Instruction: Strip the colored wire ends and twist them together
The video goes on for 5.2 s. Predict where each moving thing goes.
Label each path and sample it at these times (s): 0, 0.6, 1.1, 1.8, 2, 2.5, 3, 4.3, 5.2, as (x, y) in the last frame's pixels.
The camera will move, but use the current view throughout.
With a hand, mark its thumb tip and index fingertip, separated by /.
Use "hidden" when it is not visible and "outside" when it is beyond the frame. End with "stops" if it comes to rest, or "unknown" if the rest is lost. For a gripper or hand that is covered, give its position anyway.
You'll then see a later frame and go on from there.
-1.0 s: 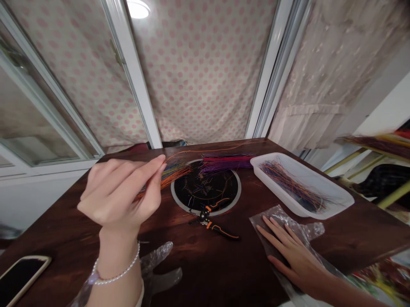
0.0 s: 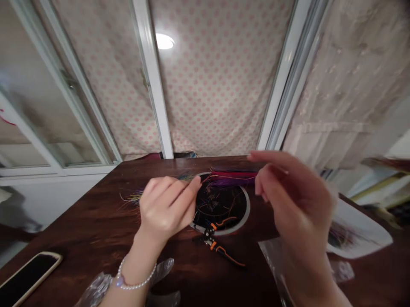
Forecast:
thin orange wire: (215, 175) (221, 193) (229, 191) (226, 197) (231, 197) (231, 205) (228, 218) (224, 196) (225, 190)
left hand: (195, 184)/(202, 184) (200, 199)/(213, 194) (213, 198)/(228, 206) (202, 209)/(216, 198) (203, 207)/(216, 197) (215, 197)/(228, 198) (218, 207)/(224, 219) (208, 193)/(216, 194) (207, 190)/(210, 200)

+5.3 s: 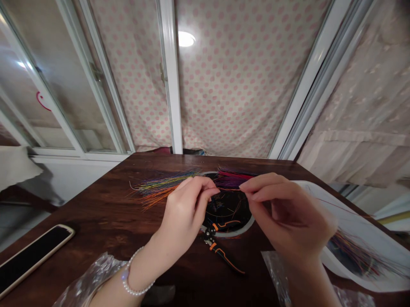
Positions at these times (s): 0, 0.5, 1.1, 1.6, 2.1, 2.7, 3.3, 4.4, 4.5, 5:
left hand: (211, 187)/(214, 196) (220, 193)/(222, 201) (216, 189)/(219, 193) (218, 193)/(223, 195) (217, 198)/(228, 199) (220, 199)/(230, 199) (215, 190)/(219, 190) (217, 199)/(224, 204) (216, 199)/(224, 204) (221, 197)/(225, 202)
right hand: (249, 198)/(252, 204) (242, 191)/(239, 195) (238, 185)/(233, 181) (237, 186)/(230, 190) (235, 191)/(230, 193) (237, 192)/(235, 192) (239, 192)/(233, 195) (241, 189)/(231, 195) (241, 189)/(230, 195) (239, 193)/(227, 198)

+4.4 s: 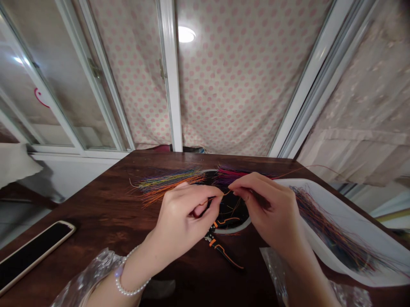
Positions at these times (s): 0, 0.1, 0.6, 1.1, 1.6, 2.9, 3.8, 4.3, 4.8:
thin orange wire: (227, 193) (227, 193) (227, 192) (226, 190) (221, 189) (225, 206) (226, 193) (224, 192) (228, 193)
left hand: (217, 196)/(223, 201) (216, 196)/(223, 201) (221, 194)/(225, 199) (217, 192)/(222, 199) (214, 191)/(220, 194) (216, 205)/(222, 214) (219, 196)/(222, 198) (217, 192)/(224, 192) (220, 195)/(230, 194)
right hand: (240, 186)/(230, 192) (241, 186)/(229, 192) (239, 190)/(226, 195) (236, 187)/(229, 194) (232, 197)/(220, 200) (237, 203)/(227, 208) (234, 195)/(225, 195) (232, 195)/(225, 195) (230, 196)/(226, 191)

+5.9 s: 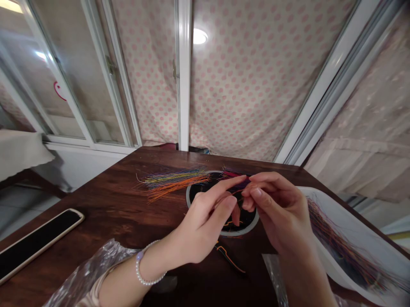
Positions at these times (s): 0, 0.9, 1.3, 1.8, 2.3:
thin orange wire: (240, 190) (248, 200) (212, 226) (202, 170) (202, 174)
left hand: (235, 195)/(250, 177) (246, 208)/(253, 232) (243, 196)/(240, 212) (205, 160)/(209, 160) (202, 159)/(206, 158)
right hand: (250, 188)/(252, 181) (263, 194)/(264, 194) (247, 193)/(249, 172) (210, 198)/(204, 196) (211, 206)/(200, 204)

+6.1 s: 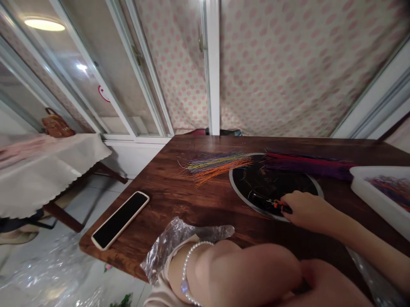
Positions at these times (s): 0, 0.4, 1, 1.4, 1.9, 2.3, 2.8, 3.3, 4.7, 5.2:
black and orange wire stripper: (279, 206) (306, 165) (383, 151) (404, 139) outside outside (368, 173) (370, 190) (396, 191) (394, 192)
thin orange wire: hidden hidden hidden (231, 154) (255, 137) (287, 143) (359, 156) (382, 175) (387, 169) (389, 170)
right hand: (287, 208)/(286, 213) (303, 169)/(316, 180) (346, 143)/(337, 135) (364, 148)/(364, 131) outside outside (347, 174)/(340, 166) (357, 188)/(350, 166) (366, 183)/(363, 170) (366, 184)/(364, 176)

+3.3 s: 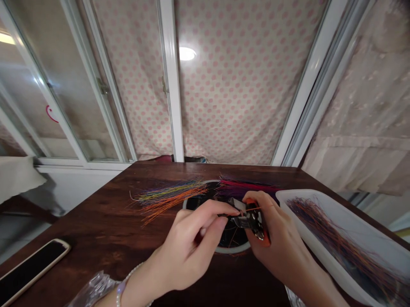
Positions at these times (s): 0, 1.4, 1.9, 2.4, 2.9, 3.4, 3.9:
black and orange wire stripper: (254, 222) (264, 222) (265, 223) (268, 218) (253, 214) (241, 217) (235, 202)
thin orange wire: (243, 212) (244, 208) (244, 209) (234, 224) (211, 255) (210, 213) (180, 197)
left hand: (221, 218)/(239, 218) (221, 217)/(239, 215) (221, 216)/(239, 213) (256, 302)/outside outside/(260, 287) (175, 177)/(160, 215) (142, 172)/(133, 205)
right hand: (255, 219)/(243, 202) (255, 215)/(250, 205) (256, 216)/(251, 210) (258, 215)/(253, 209) (250, 218)/(241, 209) (247, 222)/(236, 208) (226, 210)/(226, 209)

